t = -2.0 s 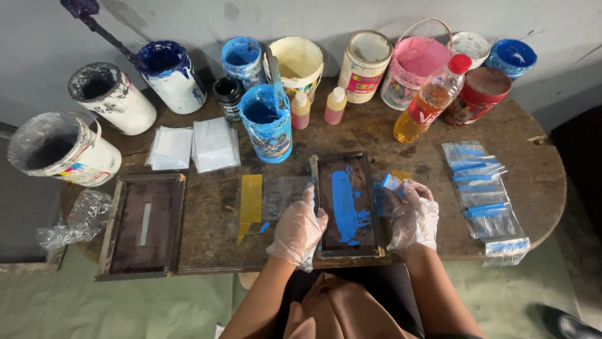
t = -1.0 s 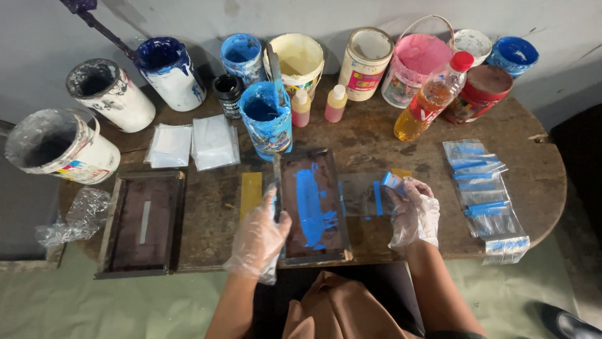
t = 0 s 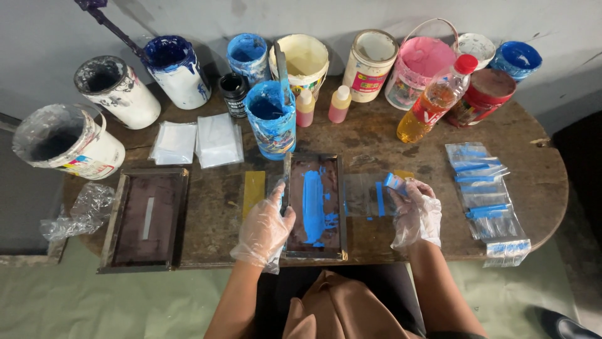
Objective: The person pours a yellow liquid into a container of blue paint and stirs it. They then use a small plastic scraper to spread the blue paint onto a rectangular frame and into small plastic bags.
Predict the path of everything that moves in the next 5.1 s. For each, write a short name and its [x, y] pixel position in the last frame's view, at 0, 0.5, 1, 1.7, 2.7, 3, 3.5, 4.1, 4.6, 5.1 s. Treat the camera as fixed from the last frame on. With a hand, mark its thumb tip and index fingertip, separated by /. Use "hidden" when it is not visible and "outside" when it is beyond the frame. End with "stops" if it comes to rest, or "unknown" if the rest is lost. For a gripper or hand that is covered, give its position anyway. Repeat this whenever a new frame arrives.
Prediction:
small plastic scraper: [395, 183] [395, 183] [396, 183] [398, 180] [313, 173] [311, 173] [311, 175] [312, 193] [312, 207] [312, 213]
left hand: [289, 213]/[282, 185] [288, 206]/[280, 179] [289, 205]/[281, 181] [288, 206]/[279, 180] [291, 211]/[282, 176] [288, 207]/[282, 181] [287, 207]/[282, 180] [285, 205]/[281, 179] stops
right hand: [410, 181]/[412, 180] [409, 181]/[412, 180] [410, 181]/[414, 182] [411, 179]/[413, 177] [311, 174]/[310, 169] [311, 179]/[307, 173] [309, 188]/[311, 182] [313, 204]/[309, 198] [313, 214]/[307, 206] [310, 219]/[305, 211]

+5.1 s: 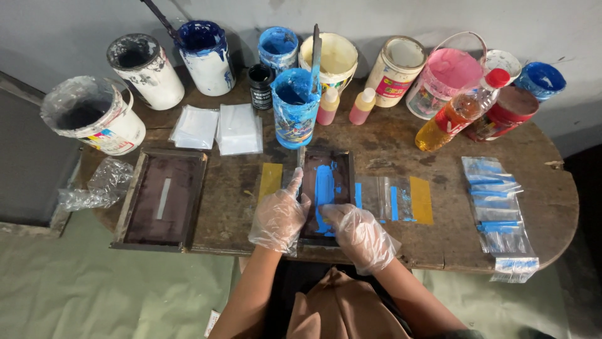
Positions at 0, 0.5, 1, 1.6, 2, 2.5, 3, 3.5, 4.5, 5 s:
wooden screen frame with blue paint: [325, 199] [327, 199] [327, 199] [325, 200] [325, 200] [325, 200] [325, 200] [325, 200] [353, 182] [369, 183]
small plastic scraper: [325, 213] [342, 195] [344, 195] [357, 196] [355, 195] [358, 192] [344, 187] [313, 175] stops
left hand: [302, 199]/[301, 172] [304, 200]/[301, 175] [305, 200]/[301, 173] [271, 192]/[276, 176] [284, 199]/[290, 187] [284, 206]/[289, 197] [283, 213]/[288, 198] [287, 204]/[290, 199] [287, 189]/[280, 192] [290, 198]/[285, 197]
right hand: [324, 219]/[319, 210] [352, 191]/[354, 178] [348, 192]/[353, 189] [369, 201]/[374, 185] [377, 214]/[374, 196] [360, 195]/[376, 188] [356, 189]/[364, 180] [363, 201]/[376, 195] [372, 208]/[377, 215] [386, 217]/[392, 224]

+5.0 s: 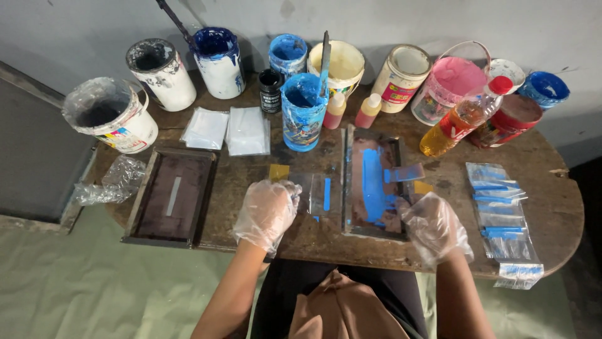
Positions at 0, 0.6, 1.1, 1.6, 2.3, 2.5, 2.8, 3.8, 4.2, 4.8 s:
wooden screen frame with blue paint: [375, 185] [323, 200] [302, 197] [299, 187] [298, 188] [296, 187] [299, 190] [295, 189] stops
small plastic scraper: [404, 173] [404, 173] [404, 173] [404, 173] [404, 173] [404, 173] [404, 173] [300, 165] [296, 167] [291, 185]
left hand: [297, 197]/[292, 196] [294, 196]/[285, 182] [284, 195]/[277, 176] [276, 184]/[272, 167] stops
right hand: [392, 219]/[398, 226] [347, 221]/[357, 230] [323, 212]/[337, 222] [317, 204]/[330, 213] [322, 204]/[339, 219] [336, 206]/[350, 221] [338, 207]/[347, 219] [307, 173]/[307, 167] [305, 176]/[306, 179] [304, 194]/[302, 193]

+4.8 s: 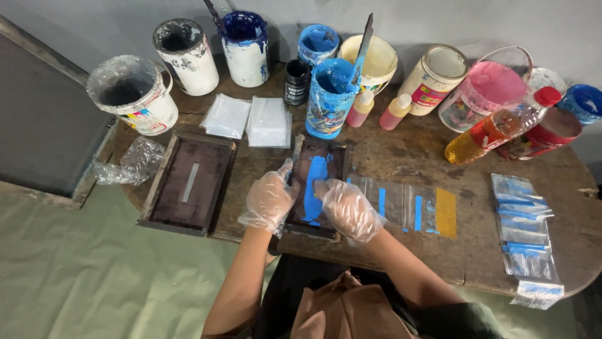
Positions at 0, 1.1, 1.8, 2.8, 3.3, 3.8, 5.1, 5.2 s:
wooden screen frame with blue paint: [317, 187] [315, 189] [316, 189] [296, 179] [260, 166] [272, 177] [230, 189] [231, 189]
small plastic scraper: [321, 187] [318, 190] [238, 189] stops
bunch of clear bags with blue stripes: [386, 202] [386, 202] [386, 202] [368, 196] [361, 195] [374, 200] stops
left hand: [296, 186]/[295, 167] [294, 183]/[292, 168] [293, 185]/[289, 169] [274, 177]/[267, 158] [240, 167]/[229, 151] [249, 177]/[239, 160] [209, 189]/[200, 169] [209, 188]/[199, 169]
right hand: [325, 195]/[322, 194] [318, 207]/[319, 185] [360, 205]/[359, 187] [365, 205]/[365, 201] [368, 206]/[366, 202] [449, 189]/[446, 185] [426, 199]/[443, 190] [429, 199]/[442, 189]

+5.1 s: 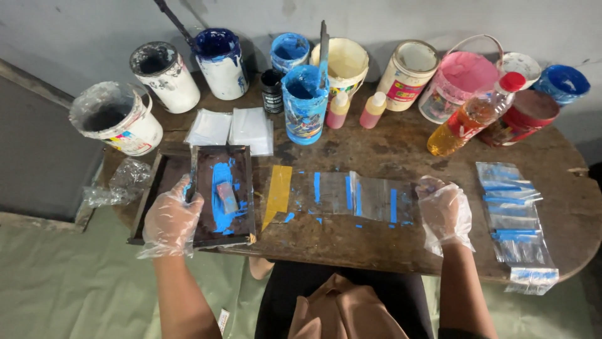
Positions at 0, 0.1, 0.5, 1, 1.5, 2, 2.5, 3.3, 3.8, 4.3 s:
bunch of clear bags with blue stripes: [356, 194] [356, 194] [356, 194] [356, 194] [372, 201] [375, 200] [374, 200] [368, 204] [359, 201] [403, 206]
left hand: [197, 197]/[187, 179] [197, 197]/[187, 179] [212, 188]/[195, 166] [347, 179]/[350, 171] [358, 177]/[352, 171] [358, 174]/[355, 168] [357, 188]/[354, 173] [356, 182]/[347, 180] [358, 181]/[350, 178] [354, 176]/[351, 166]
right hand: [415, 189]/[430, 180] [417, 190]/[429, 179] [412, 191]/[412, 175] [402, 190]/[401, 178] [412, 195]/[411, 183] [414, 179]/[412, 171] [401, 186]/[401, 172] [386, 191]/[386, 181] [360, 205]/[372, 200] [450, 208]/[434, 195]

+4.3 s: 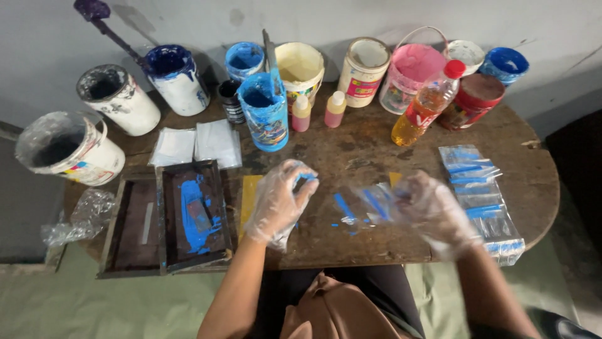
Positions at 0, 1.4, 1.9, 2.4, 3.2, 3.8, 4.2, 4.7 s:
bunch of clear bags with blue stripes: [371, 204] [468, 168] [469, 169] [465, 171] [470, 162] [469, 175] stops
left hand: [317, 184]/[313, 174] [311, 190]/[311, 183] [317, 194]/[314, 183] [326, 197]/[323, 186] [258, 188]/[256, 179] [268, 184]/[263, 160] [194, 150]/[193, 154] [185, 166]/[184, 127]
right hand: [413, 201]/[397, 190] [502, 159]/[483, 160] [524, 149]/[523, 157] [504, 134]/[506, 139] [493, 129]/[488, 137] [588, 124]/[522, 120] [473, 202]/[472, 208] [432, 221]/[420, 226]

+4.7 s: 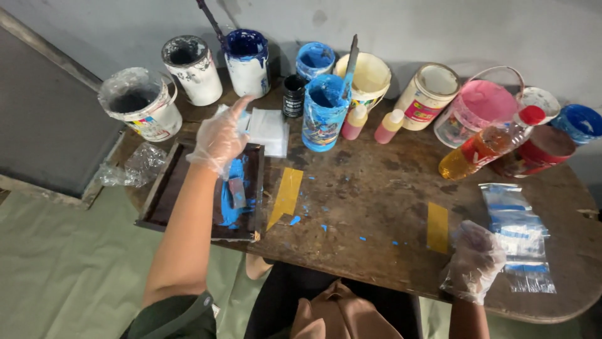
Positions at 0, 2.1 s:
plain clear plastic bag: [267, 131] [246, 118]
left hand: [243, 133]/[252, 97] [241, 94]/[208, 36]
right hand: [477, 245]/[462, 248] [484, 233]/[488, 231]

